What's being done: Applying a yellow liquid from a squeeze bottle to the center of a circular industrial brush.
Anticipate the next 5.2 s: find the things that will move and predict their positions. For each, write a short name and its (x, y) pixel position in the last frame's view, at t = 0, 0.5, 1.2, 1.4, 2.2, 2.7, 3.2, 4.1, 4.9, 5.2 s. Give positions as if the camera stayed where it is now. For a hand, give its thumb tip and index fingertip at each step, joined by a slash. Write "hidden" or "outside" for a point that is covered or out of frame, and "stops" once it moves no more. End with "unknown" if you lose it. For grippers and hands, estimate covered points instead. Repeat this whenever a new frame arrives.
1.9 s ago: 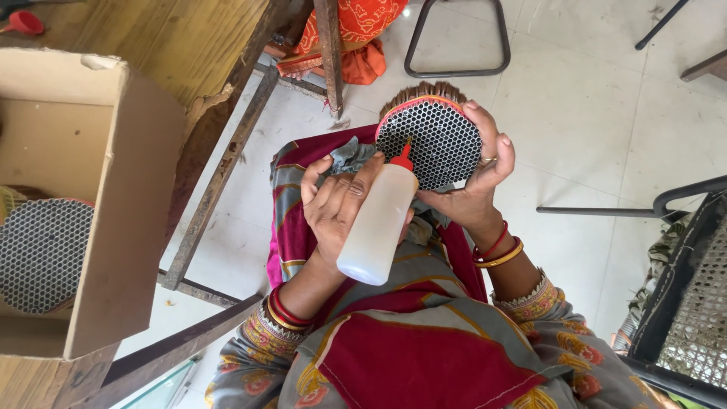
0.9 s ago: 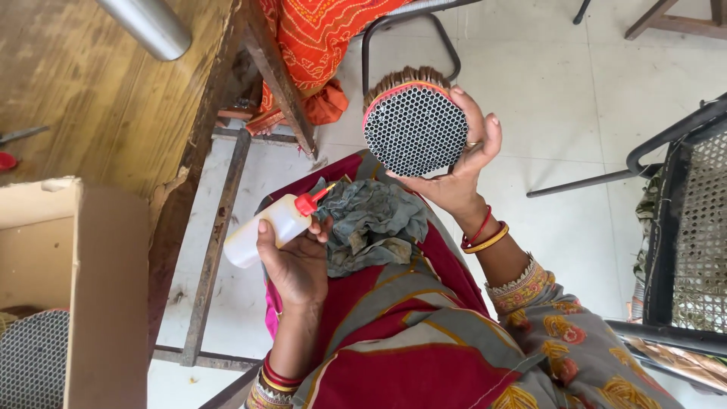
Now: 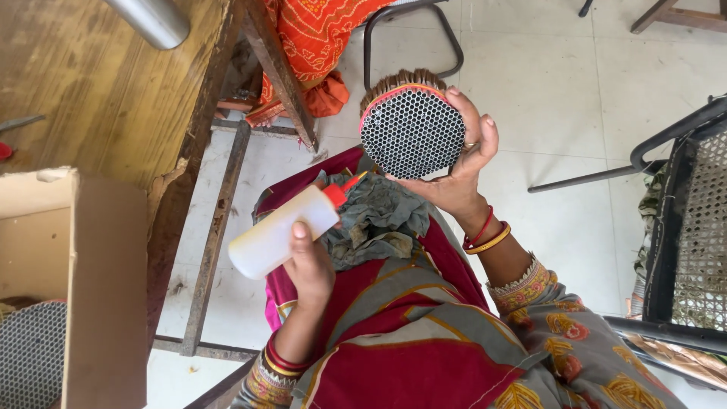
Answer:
round bristle brush with honeycomb face: (412, 130) (389, 146) (387, 148) (387, 149) (407, 126) (423, 114) (420, 116) (397, 134) (389, 138) (388, 138)
squeeze bottle with red nozzle: (289, 229) (348, 218) (363, 223) (365, 228) (286, 225) (297, 230) (327, 239) (375, 226) (383, 228) (388, 236)
left hand: (299, 226)/(311, 193) (379, 207)/(353, 179) (391, 204)/(353, 166) (395, 208)/(355, 171) (303, 223)/(306, 183) (301, 225)/(319, 191) (351, 237)/(342, 192) (408, 215)/(373, 175) (412, 212)/(371, 169) (420, 221)/(376, 176)
right hand: (385, 175)/(485, 117) (373, 190)/(450, 132) (368, 197)/(441, 138) (367, 192)/(442, 137) (383, 174)/(481, 108) (392, 163)/(505, 101) (391, 167)/(500, 104) (374, 171)/(462, 131) (372, 181)/(448, 130) (373, 179)/(448, 129)

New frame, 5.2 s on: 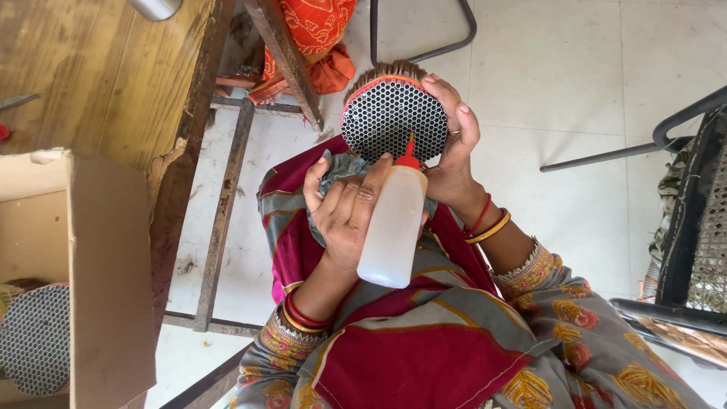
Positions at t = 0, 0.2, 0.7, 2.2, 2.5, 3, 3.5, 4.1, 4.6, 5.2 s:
round bristle brush with honeycomb face: (394, 116) (393, 118) (415, 103) (425, 98) (424, 100) (423, 104) (421, 109) (415, 116) stops
squeeze bottle with red nozzle: (393, 220) (395, 215) (336, 235) (335, 235) (345, 236) (342, 238) (336, 226) (353, 200) (359, 204) (353, 207)
left hand: (427, 206)/(381, 157) (423, 197)/(381, 149) (377, 234)/(363, 195) (365, 228)/(358, 195) (375, 227)/(366, 200) (373, 229)/(364, 202) (369, 213)/(349, 181) (383, 178)/(340, 143) (387, 181)/(338, 141) (383, 187)/(333, 144)
right hand: (378, 160)/(460, 106) (383, 154)/(456, 108) (389, 152)/(496, 82) (393, 152)/(513, 83) (391, 150)/(512, 86) (392, 154)/(510, 87) (392, 159)/(507, 93) (389, 164)/(491, 103) stops

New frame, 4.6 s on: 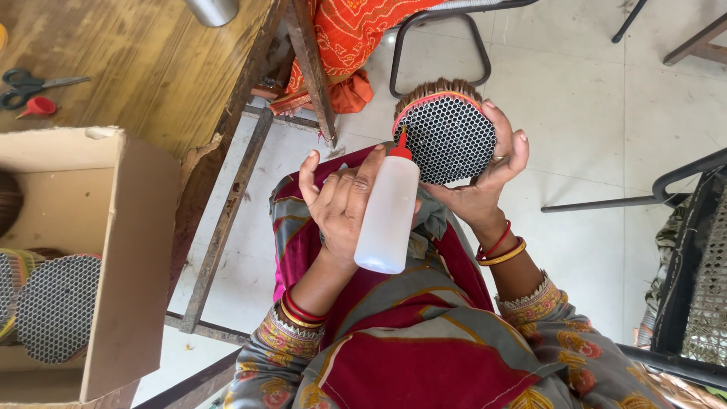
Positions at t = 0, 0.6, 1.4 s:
squeeze bottle with red nozzle: (387, 210) (382, 212) (375, 226)
left hand: (416, 191)/(376, 148) (413, 196)/(370, 151) (408, 211)/(375, 168)
right hand: (412, 175)/(520, 130) (414, 178)/(520, 132) (415, 171)/(535, 122)

